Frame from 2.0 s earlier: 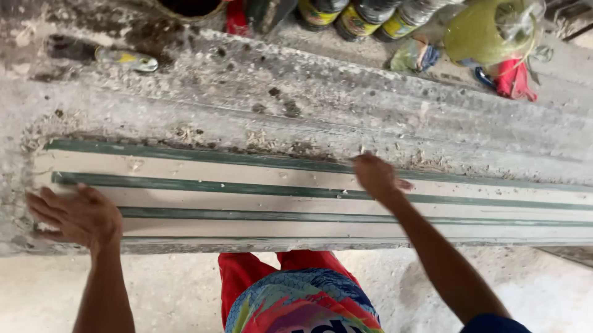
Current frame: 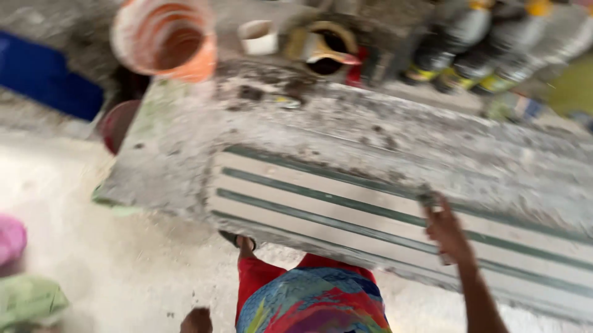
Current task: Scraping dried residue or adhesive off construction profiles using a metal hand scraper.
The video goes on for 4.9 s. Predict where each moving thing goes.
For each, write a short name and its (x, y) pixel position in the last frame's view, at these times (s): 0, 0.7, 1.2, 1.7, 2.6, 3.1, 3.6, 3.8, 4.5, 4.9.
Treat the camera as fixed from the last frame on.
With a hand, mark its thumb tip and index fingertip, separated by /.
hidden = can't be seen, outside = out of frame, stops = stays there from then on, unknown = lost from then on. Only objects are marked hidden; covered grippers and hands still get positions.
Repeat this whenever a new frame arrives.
metal hand scraper with red-tipped handle: (435, 222) (177, 193) (131, 206) (186, 174) (179, 220) (257, 266) (317, 293) (340, 305) (307, 293) (242, 267)
left hand: (206, 309)/(206, 313) (137, 261)/(145, 260) (139, 249)/(145, 246) (138, 229)/(151, 227) (145, 249)/(151, 257) (143, 274)/(149, 291) (182, 268)/(177, 256) (196, 277)/(193, 285) (208, 248)/(203, 235) (214, 221)/(209, 203)
right hand: (424, 219)/(436, 195) (171, 201)/(166, 191) (126, 212)/(132, 203) (179, 179)/(194, 180) (172, 233)/(173, 222) (256, 282)/(257, 270) (309, 308)/(320, 295) (332, 318)/(344, 309) (305, 299)/(306, 279) (240, 270)/(238, 252)

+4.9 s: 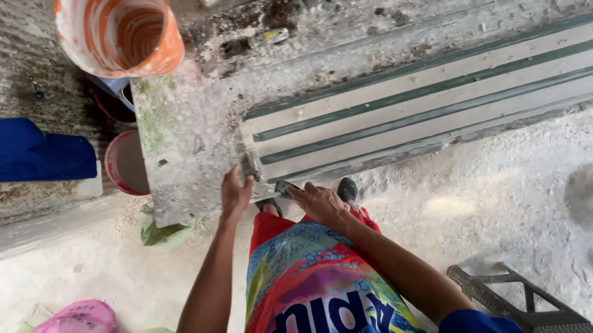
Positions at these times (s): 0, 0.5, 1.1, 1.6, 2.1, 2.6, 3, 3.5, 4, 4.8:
metal hand scraper with red-tipped handle: (298, 193) (283, 189) (270, 185) (271, 184) (269, 178) (266, 177) (269, 183) (266, 174) (281, 169) (271, 176)
left hand: (253, 177)/(240, 167) (260, 184)/(256, 191) (285, 156)/(279, 162) (285, 156)/(281, 162) (281, 154)/(276, 162) (282, 155)/(278, 163) (283, 155)/(278, 163) (284, 157)/(278, 166) (271, 193)/(267, 200) (271, 193)/(268, 201)
right hand: (298, 196)/(288, 183) (275, 195)/(272, 178) (262, 195)/(265, 181) (262, 190)/(267, 176) (261, 192)/(265, 171) (257, 185)/(263, 169) (260, 193)/(266, 174) (255, 187)/(260, 167) (273, 180)/(276, 167) (261, 181)/(263, 166)

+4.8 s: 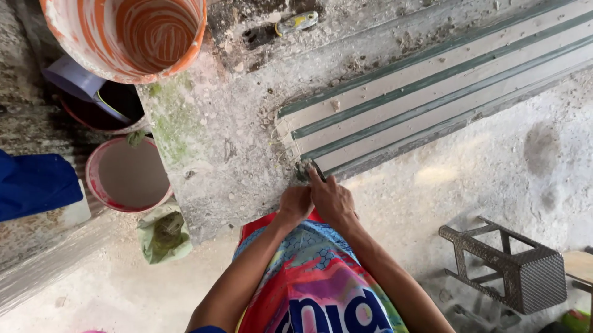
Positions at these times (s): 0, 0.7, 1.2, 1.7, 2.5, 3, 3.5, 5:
metal hand scraper with red-tipped handle: (321, 176) (321, 174) (309, 171) (313, 183) (310, 169) (311, 177) (323, 161) (311, 154)
left hand: (313, 192)/(308, 200) (298, 162)/(292, 165) (317, 140)/(310, 147) (315, 142)/(309, 150) (314, 136)/(313, 146) (312, 147)/(306, 155) (296, 171)/(295, 185) (315, 182)/(313, 179)
right hand: (312, 183)/(309, 166) (314, 183)/(311, 164) (308, 188)/(301, 162) (314, 202)/(305, 176) (302, 182)/(300, 162) (304, 189)/(303, 168) (314, 166)/(311, 156) (307, 163)/(303, 151)

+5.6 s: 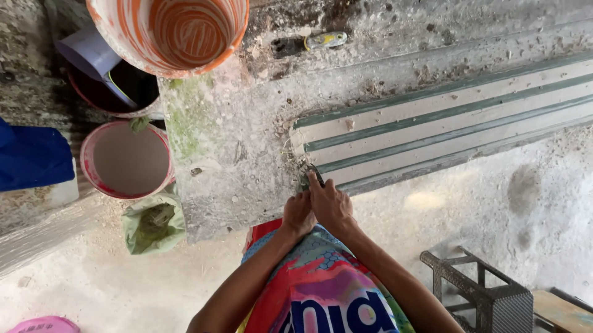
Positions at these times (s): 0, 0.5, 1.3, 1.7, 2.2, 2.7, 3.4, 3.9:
metal hand scraper with red-tipped handle: (320, 180) (316, 175) (316, 182) (311, 166) (315, 184) (307, 165) (315, 175) (313, 168)
left hand: (316, 212)/(313, 199) (316, 215)/(310, 206) (317, 210)/(311, 207) (316, 211)/(311, 207) (314, 212)/(311, 207) (314, 213)/(308, 209) (313, 208)/(305, 210) (296, 152)/(288, 161)
right hand: (311, 189)/(311, 173) (306, 180)/(308, 166) (307, 186)/(308, 169) (303, 179)/(304, 165) (308, 189)/(308, 171) (306, 183)/(302, 161) stops

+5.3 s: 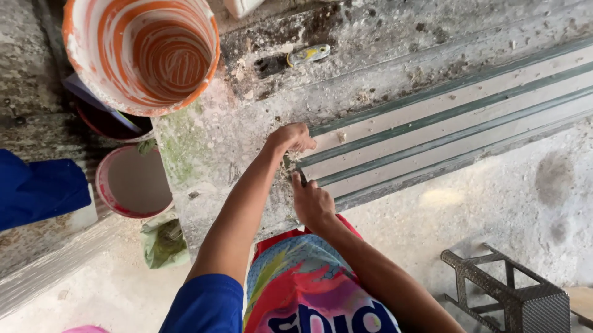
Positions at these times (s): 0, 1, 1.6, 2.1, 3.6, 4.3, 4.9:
metal hand scraper with red-tipped handle: (302, 179) (293, 159) (300, 177) (297, 171) (294, 171) (296, 176) (294, 167)
left hand: (307, 145)/(301, 143) (304, 133)/(309, 139) (302, 142)/(305, 143) (302, 144)/(304, 144) (299, 143)/(302, 146) stops
right hand: (300, 193)/(293, 170) (289, 175)/(284, 160) (289, 186)/(290, 172) (286, 181)/(289, 168) (283, 184)/(287, 170) (284, 183)/(287, 171) (282, 179)/(285, 166)

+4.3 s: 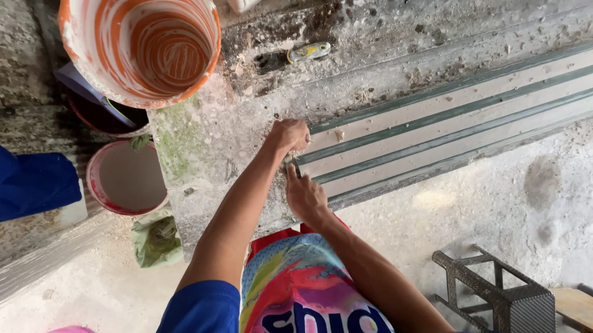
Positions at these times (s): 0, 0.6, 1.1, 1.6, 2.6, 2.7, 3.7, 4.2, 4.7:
metal hand scraper with red-tipped handle: (297, 171) (296, 162) (297, 168) (319, 185) (312, 170) (311, 178) (315, 172) (325, 170) (324, 194)
left hand: (297, 142)/(301, 144) (296, 143)/(300, 144) (297, 141)/(299, 143) (300, 156)/(288, 145) (277, 153)/(277, 150) (279, 155)/(277, 151) (287, 161)/(283, 161) (283, 157)/(281, 165) (260, 172)/(260, 181)
right hand: (286, 178)/(288, 166) (284, 174)/(286, 162) (286, 176)/(288, 163) (311, 191)/(309, 180) (293, 160)/(294, 154) (294, 168)/(295, 164) (297, 164)/(298, 153) (309, 156)/(313, 149) (309, 199)/(313, 183)

